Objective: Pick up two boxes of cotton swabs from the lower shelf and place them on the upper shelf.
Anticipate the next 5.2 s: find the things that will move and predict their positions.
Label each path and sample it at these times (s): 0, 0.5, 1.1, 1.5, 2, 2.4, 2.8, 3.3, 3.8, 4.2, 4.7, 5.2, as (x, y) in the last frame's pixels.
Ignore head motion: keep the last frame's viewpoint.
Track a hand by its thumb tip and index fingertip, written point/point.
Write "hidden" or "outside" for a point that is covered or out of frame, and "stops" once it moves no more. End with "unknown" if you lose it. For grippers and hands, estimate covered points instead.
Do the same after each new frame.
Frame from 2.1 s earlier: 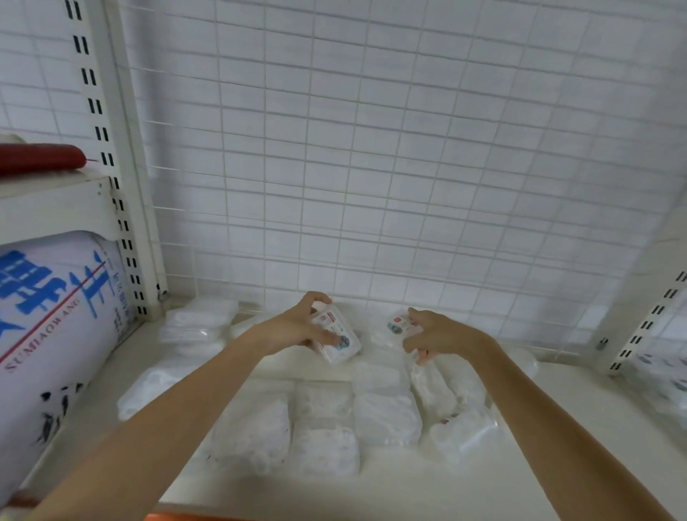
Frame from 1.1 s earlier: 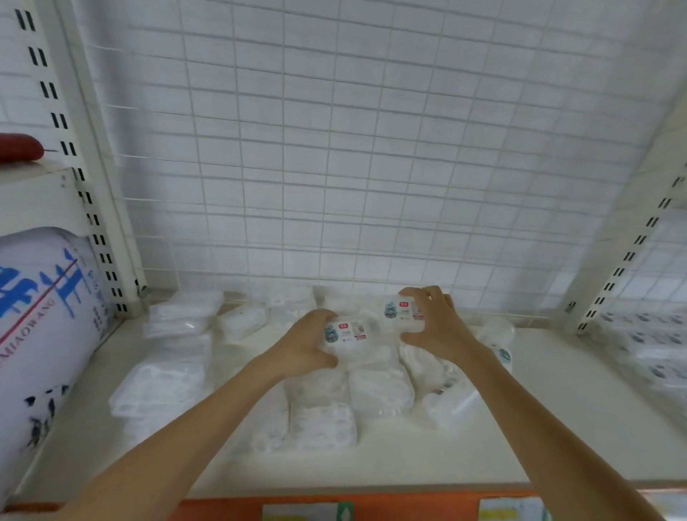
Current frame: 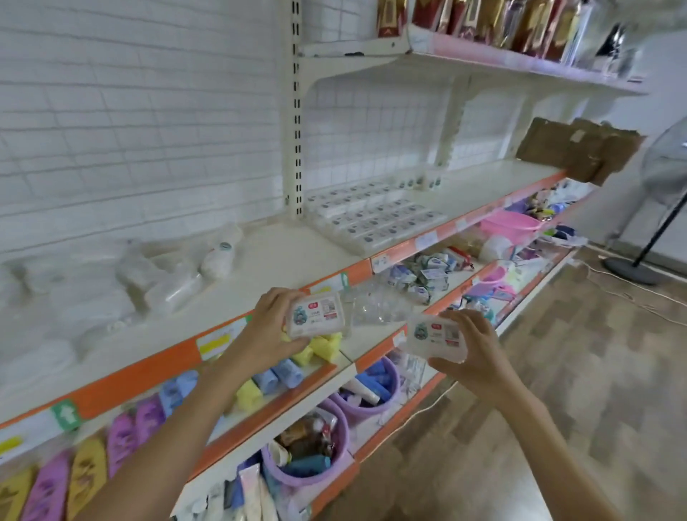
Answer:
clear cotton swab box: (316, 315) (419, 282) (401, 202) (389, 194) (385, 201) (384, 201) (385, 201) (391, 199) (391, 199) (391, 199) hidden hidden
clear cotton swab box: (436, 336) (514, 309) (458, 202) (418, 186) (405, 195) (402, 196) (402, 195) (404, 196) (404, 196) (404, 196) hidden hidden
left hand: (310, 339)/(302, 296) (424, 299)/(405, 264) (404, 212)/(394, 190) (393, 203)/(378, 186) (390, 208)/(373, 197) (387, 207)/(373, 198) (388, 206)/(373, 196) (397, 199)/(380, 185) (458, 251)/(442, 255) (489, 326)/(468, 323) (519, 507)/outside outside
right hand: (430, 363)/(438, 315) (508, 327)/(517, 287) (455, 214)/(456, 192) (420, 198)/(412, 180) (409, 201)/(399, 189) (407, 202)/(398, 191) (407, 201)/(398, 190) (422, 192)/(414, 183) (485, 225)/(473, 216) (487, 266)/(472, 258) (437, 329)/(409, 319) (298, 333)/(270, 319)

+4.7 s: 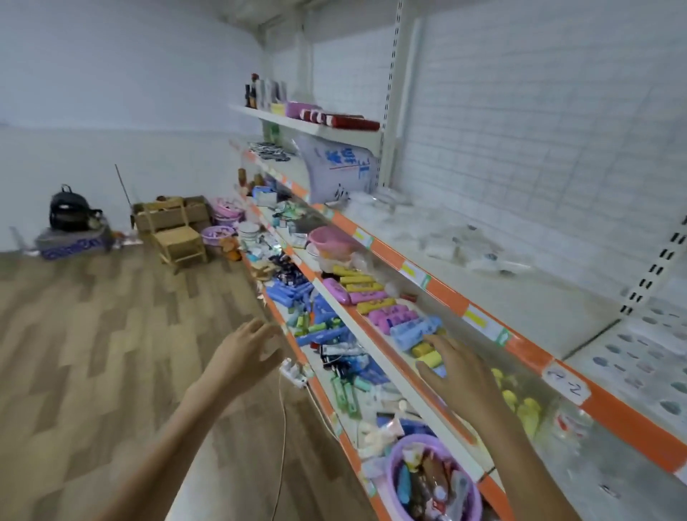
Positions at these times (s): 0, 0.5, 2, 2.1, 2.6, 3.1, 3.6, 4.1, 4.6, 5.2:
clear cotton swab box: hidden hidden (382, 195) (383, 194) (380, 184) (390, 185) (381, 209) (380, 207) (409, 252) (496, 384)
clear cotton swab box: hidden hidden (387, 193) (389, 193) (403, 190) (408, 205) (417, 218) (411, 224) (410, 291) outside
left hand: (281, 352)/(279, 338) (304, 270)/(306, 258) (377, 202)/(381, 193) (379, 201)/(383, 197) (383, 178)/(382, 180) (385, 196)/(393, 183) (377, 217)/(384, 200) (375, 215)/(384, 197) (399, 260)/(421, 242) (472, 393)/(508, 370)
right hand: (418, 356)/(422, 330) (401, 275)/(406, 261) (381, 199)/(387, 191) (383, 201)/(390, 192) (408, 186)/(411, 186) (399, 214)/(414, 203) (410, 227)/(426, 210) (404, 231)/(425, 216) (397, 303)/(429, 295) outside

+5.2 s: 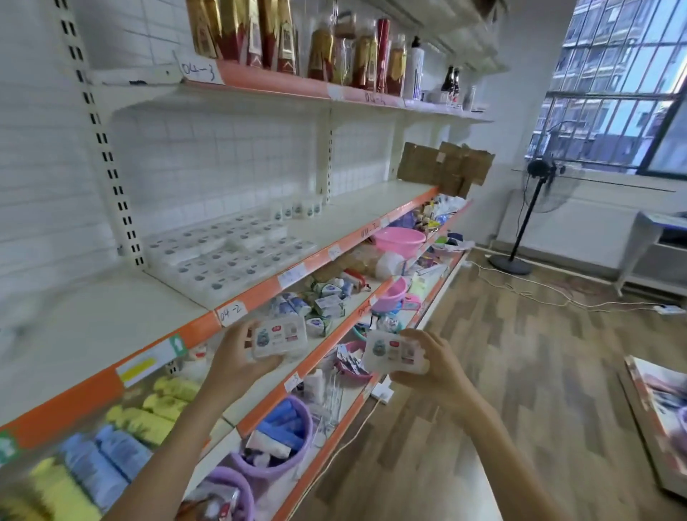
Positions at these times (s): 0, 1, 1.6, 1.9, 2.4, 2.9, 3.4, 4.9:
clear cotton swab box: (278, 335) (252, 226) (181, 252) (193, 256) (194, 255) (195, 257) (195, 257) hidden
clear cotton swab box: (394, 353) (307, 221) (222, 242) (225, 245) (225, 244) (226, 243) (226, 243) hidden
left hand: (279, 358)/(266, 323) (259, 233)/(236, 216) (191, 261)/(156, 251) (200, 265)/(165, 255) (201, 266)/(177, 260) (222, 255)/(208, 247) (318, 353)/(298, 367) unknown
right hand: (389, 376)/(396, 331) (309, 232)/(305, 212) (231, 248)/(213, 233) (234, 247)/(220, 238) (233, 245)/(221, 239) (281, 233)/(271, 225) (345, 294)/(335, 287) outside

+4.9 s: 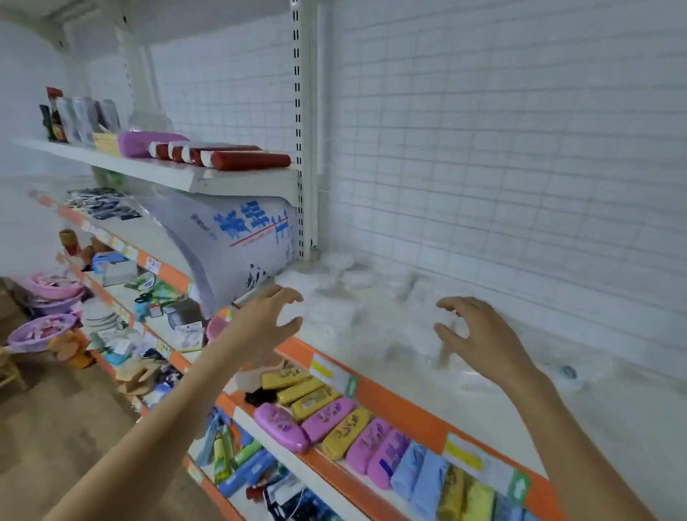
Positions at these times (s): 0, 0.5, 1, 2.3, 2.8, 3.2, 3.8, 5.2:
clear cotton swab box: hidden hidden (372, 261) (337, 246) (343, 251) (366, 258) outside outside
clear cotton swab box: hidden hidden (387, 266) (381, 255) (389, 267) (444, 314) outside hidden
left hand: (300, 314)/(302, 296) (363, 271)/(366, 255) (378, 277)/(387, 265) (346, 259)/(347, 249) (347, 272)/(356, 249) (371, 284)/(380, 252) outside/(582, 516) outside
right hand: (435, 325)/(435, 304) (400, 283)/(408, 268) (389, 289)/(407, 270) (390, 264)/(402, 259) (398, 295)/(419, 269) (459, 355)/(498, 323) outside outside

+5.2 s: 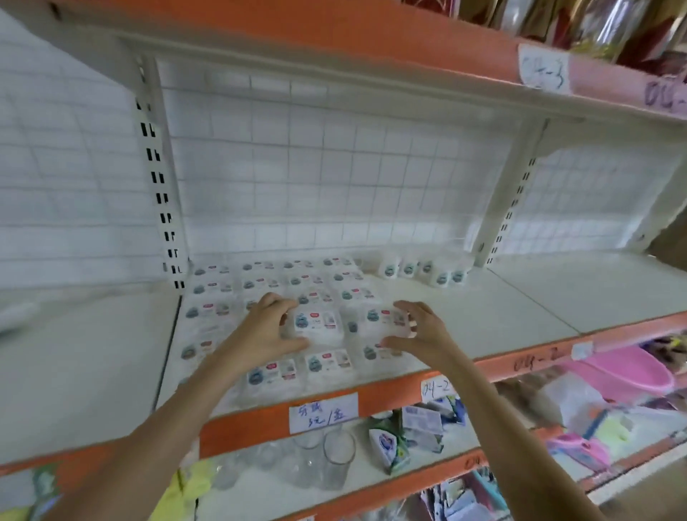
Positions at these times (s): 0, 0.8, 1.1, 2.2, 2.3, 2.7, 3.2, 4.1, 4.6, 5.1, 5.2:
clear cotton swab box: (385, 320) (369, 316) stops
left hand: (311, 338)/(301, 297) (312, 342)/(296, 317) (315, 341)/(299, 317) outside unknown
right hand: (381, 342)/(394, 304) (374, 329)/(377, 301) (376, 330)/(380, 300) outside outside outside outside outside outside outside outside

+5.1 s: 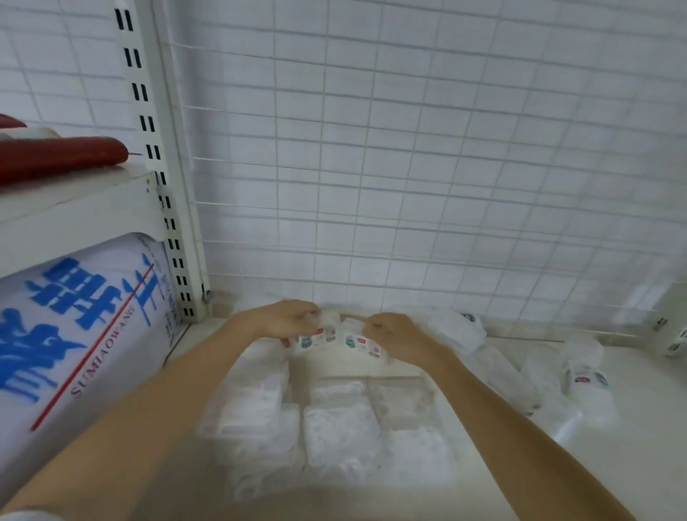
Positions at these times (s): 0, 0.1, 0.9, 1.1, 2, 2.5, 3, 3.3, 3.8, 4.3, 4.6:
clear cotton swab box: (316, 334) (315, 334) (312, 334) (310, 335) (477, 360) outside outside outside outside outside outside
clear cotton swab box: (362, 341) (364, 344) (363, 343) (363, 343) outside outside outside outside outside outside outside
left hand: (318, 329)/(318, 313) (313, 325)/(320, 316) (315, 358)/(325, 329) (307, 359)/(320, 319) (456, 391)/(472, 332) outside outside outside outside outside outside
right hand: (368, 330)/(370, 339) (373, 325)/(364, 325) (357, 366)/(364, 329) (364, 365)/(366, 329) outside outside outside outside outside outside outside

